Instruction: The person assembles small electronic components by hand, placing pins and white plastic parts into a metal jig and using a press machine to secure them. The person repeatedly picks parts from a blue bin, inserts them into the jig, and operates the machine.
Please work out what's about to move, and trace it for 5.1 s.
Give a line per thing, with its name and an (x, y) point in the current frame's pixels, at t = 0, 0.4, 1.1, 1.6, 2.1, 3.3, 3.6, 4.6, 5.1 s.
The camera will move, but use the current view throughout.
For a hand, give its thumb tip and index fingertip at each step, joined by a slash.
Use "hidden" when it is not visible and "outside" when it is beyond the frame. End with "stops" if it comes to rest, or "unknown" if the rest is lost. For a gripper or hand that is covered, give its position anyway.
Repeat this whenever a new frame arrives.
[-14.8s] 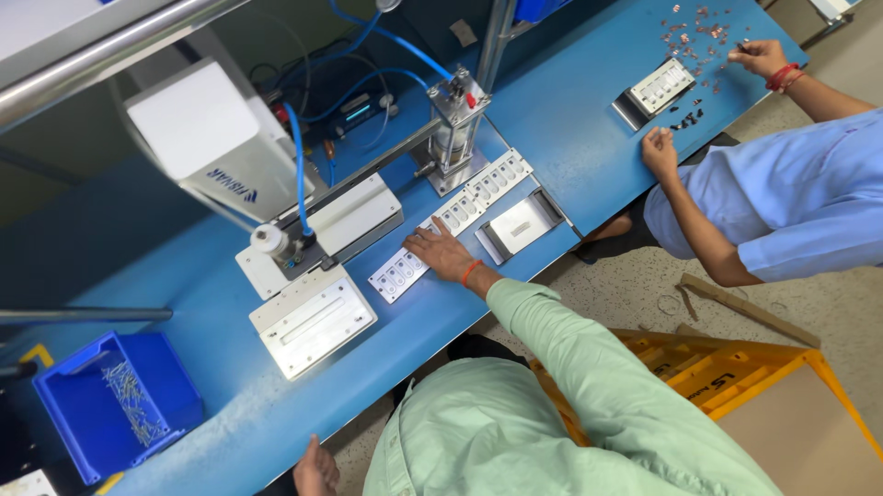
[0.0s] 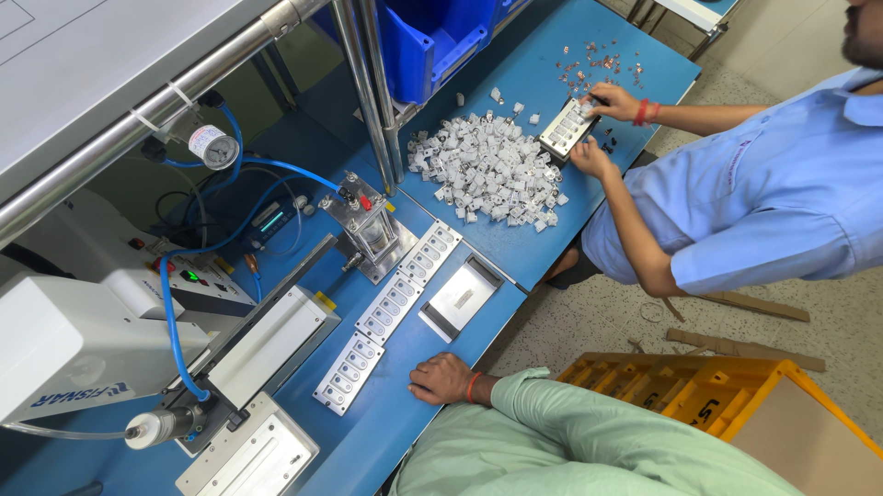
metal jig plate loaded with white parts: (567, 127) (567, 127) (567, 127) (473, 270) (375, 364) (250, 462) (254, 464) (260, 445) (260, 445)
right hand: (412, 388)/(422, 382) (411, 387)/(421, 382) (417, 396)/(427, 382) (479, 306)/(444, 264) (389, 396)/(345, 356) (275, 482)/(230, 445) (287, 492)/(233, 441) (254, 276)/(238, 253) (229, 256)/(210, 242)

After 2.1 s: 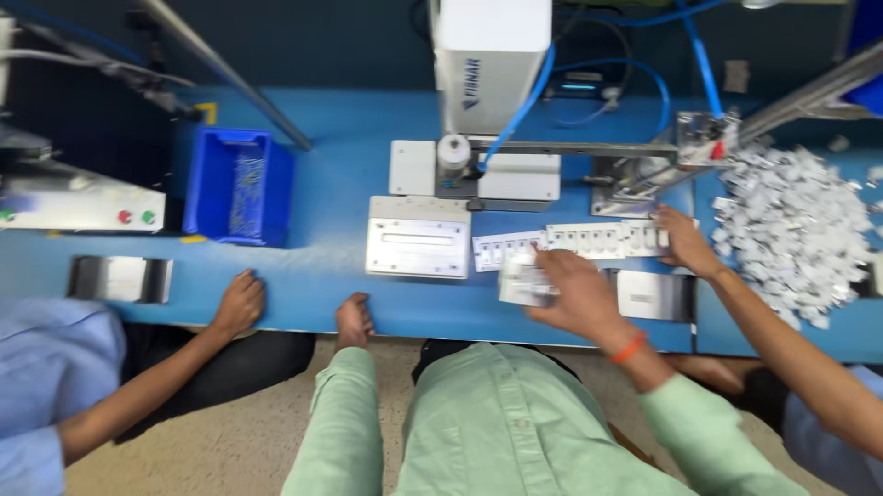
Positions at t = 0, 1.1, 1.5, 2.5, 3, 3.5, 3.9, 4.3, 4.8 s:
metal jig plate loaded with white parts: (538, 278) (411, 244) (411, 247) (423, 238) stops
left hand: (364, 294)/(353, 310) (363, 295)/(357, 309) (364, 295)/(356, 311) (370, 291)/(360, 308) (368, 287)/(359, 303) (368, 295)/(364, 311) (363, 289)/(373, 299) (362, 298)/(371, 306) (380, 291)/(388, 305)
right hand: (532, 310)/(535, 251) (401, 271)/(402, 218) (403, 286)/(406, 217) (527, 126)/(539, 98) (520, 92)/(521, 68) (502, 276)/(502, 261) (473, 289)/(483, 260) (468, 274)/(466, 254) (485, 272)/(485, 247)

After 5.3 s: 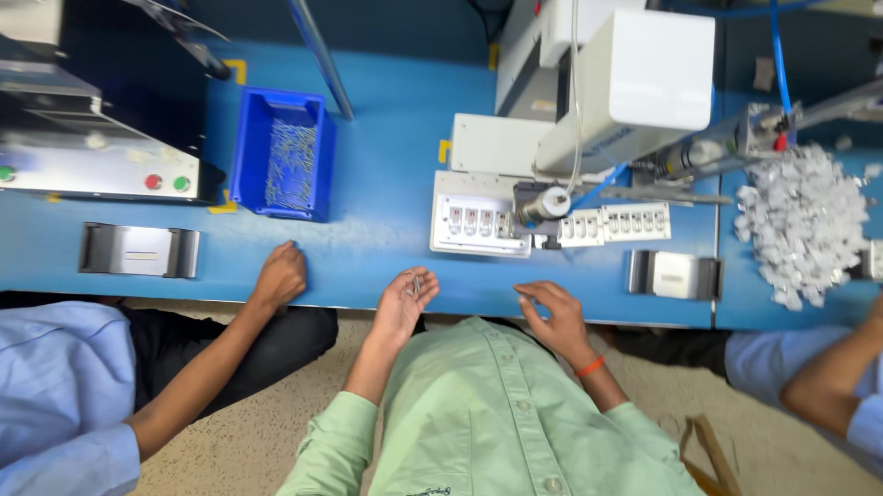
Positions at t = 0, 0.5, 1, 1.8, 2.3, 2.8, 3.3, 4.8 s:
handful of small metal pins: (415, 287) (431, 277) (455, 281) (449, 274) (458, 276) (459, 272) (471, 272) (465, 284)
left hand: (410, 276)/(422, 274) (435, 279)/(447, 270) (456, 285)/(460, 276) (457, 273)/(461, 267) (457, 272)/(459, 266) (460, 270)/(465, 267) (479, 274)/(483, 269) (480, 279)/(487, 278)
right hand: (522, 301)/(518, 288) (464, 290)/(462, 270) (467, 286)/(467, 270) (555, 258)/(558, 248) (560, 230)/(561, 221) (551, 227)/(552, 221) (553, 236)/(556, 230) (542, 229)/(544, 226)

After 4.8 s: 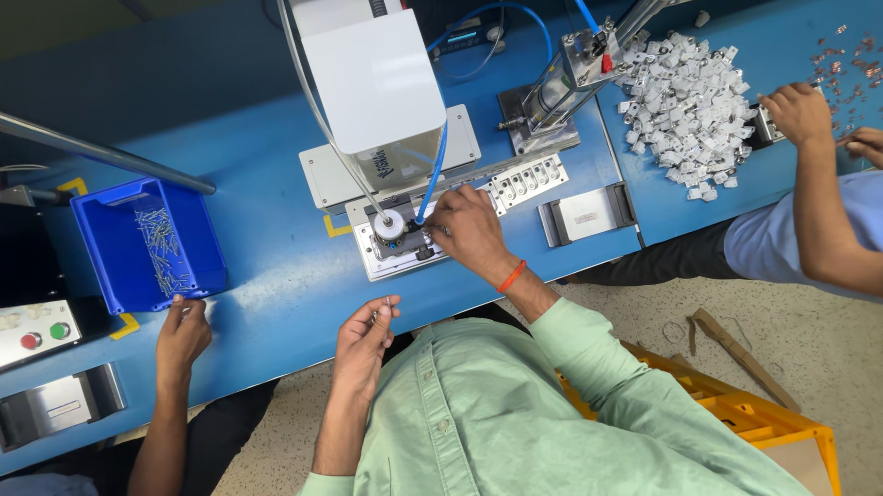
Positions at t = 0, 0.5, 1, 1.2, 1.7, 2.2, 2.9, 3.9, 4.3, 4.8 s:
handful of small metal pins: (375, 317) (400, 300) (397, 305) (391, 312) (379, 313) (393, 307) (387, 305) (341, 310) (351, 299) (326, 333)
left hand: (386, 306)/(396, 300) (414, 298)/(423, 294) (401, 293)/(414, 284) (396, 309)/(408, 294) (388, 310)/(391, 300) (398, 307)/(408, 301) (390, 311)/(400, 300) (343, 309)/(335, 287) (357, 295)/(339, 262) (333, 323)/(330, 310)
right hand: (429, 231)/(430, 227) (435, 285)/(428, 271) (444, 247)/(443, 239) (434, 230)/(433, 222) (431, 235)/(429, 229) (434, 256)/(431, 245) (409, 294)/(405, 286) (363, 268)/(357, 257) (355, 295)/(346, 283) (349, 264)/(348, 251)

